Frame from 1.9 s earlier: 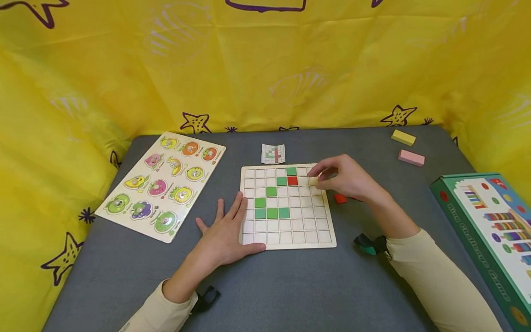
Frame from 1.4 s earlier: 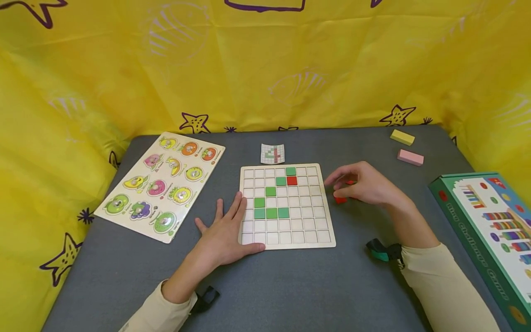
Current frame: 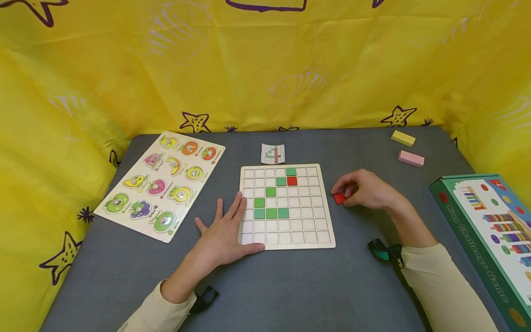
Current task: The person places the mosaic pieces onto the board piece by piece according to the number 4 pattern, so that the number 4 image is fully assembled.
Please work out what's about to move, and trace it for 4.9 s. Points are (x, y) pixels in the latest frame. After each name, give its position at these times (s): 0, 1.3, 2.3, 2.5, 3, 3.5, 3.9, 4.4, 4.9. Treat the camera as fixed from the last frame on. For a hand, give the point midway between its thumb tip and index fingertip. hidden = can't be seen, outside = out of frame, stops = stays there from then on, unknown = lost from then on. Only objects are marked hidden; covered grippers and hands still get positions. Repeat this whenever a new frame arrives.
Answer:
red square mosaic tile: (339, 198) (335, 194) (309, 190) (304, 190) (296, 190) stops
right hand: (337, 200) (333, 195) (308, 191) (304, 191) (295, 192) (293, 192) stops

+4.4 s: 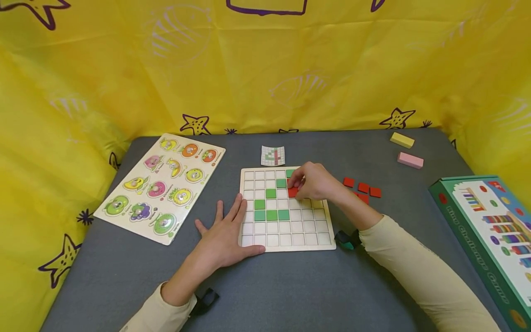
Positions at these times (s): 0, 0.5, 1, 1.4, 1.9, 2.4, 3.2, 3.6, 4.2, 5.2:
right hand: (292, 195) (291, 196) (292, 192) (297, 187) (310, 183) (329, 177) (346, 180) (348, 183) (347, 183) (338, 183)

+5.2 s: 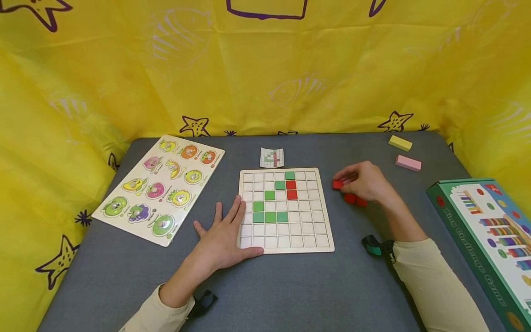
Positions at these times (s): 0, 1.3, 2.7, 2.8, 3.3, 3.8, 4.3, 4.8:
red square mosaic tile: (338, 184) (307, 195) (292, 204) stops
right hand: (336, 185) (308, 197) (293, 208) (292, 208) (292, 208) (293, 206) (304, 197) (329, 192)

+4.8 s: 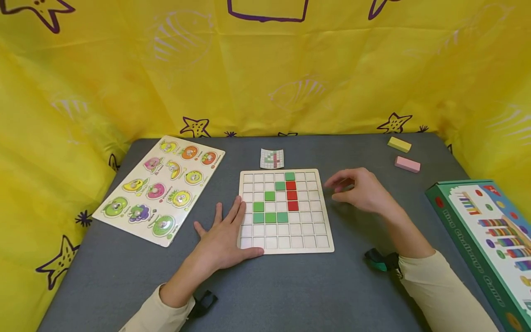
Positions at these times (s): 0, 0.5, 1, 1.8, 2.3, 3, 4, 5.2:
red square mosaic tile: (349, 198) (349, 198) (350, 198) (346, 197) (337, 198) (320, 203) (301, 212) (293, 217)
right hand: (328, 193) (344, 196) (347, 200) (345, 200) (336, 200) (318, 206) (301, 216) (294, 220)

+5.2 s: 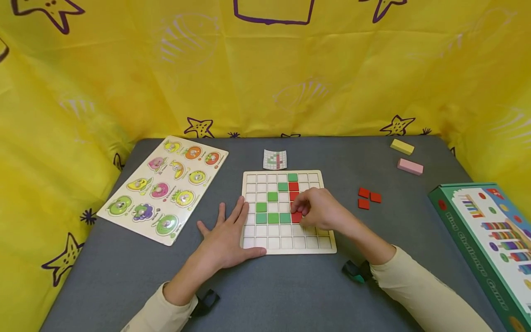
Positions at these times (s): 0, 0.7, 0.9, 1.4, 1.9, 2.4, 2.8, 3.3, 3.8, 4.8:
red square mosaic tile: (364, 193) (364, 193) (364, 193) (364, 193) (364, 193) (364, 193) (364, 191) (365, 190) (359, 188) (334, 195)
right hand: (297, 221) (302, 213) (307, 209) (326, 196) (349, 185) (361, 189) (363, 193) (364, 193) (359, 190) (333, 198)

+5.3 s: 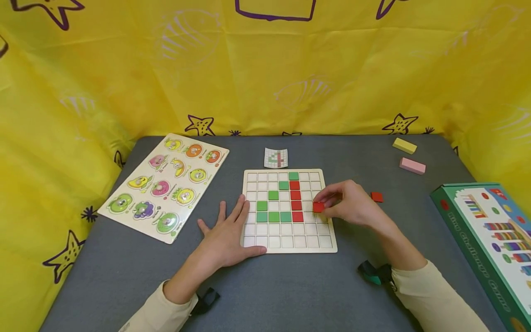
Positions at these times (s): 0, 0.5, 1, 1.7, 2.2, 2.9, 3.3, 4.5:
red square mosaic tile: (319, 207) (308, 219) (301, 225) stops
right hand: (317, 210) (306, 223) (300, 228) (299, 231) (298, 230) (317, 215) (339, 206) (365, 205)

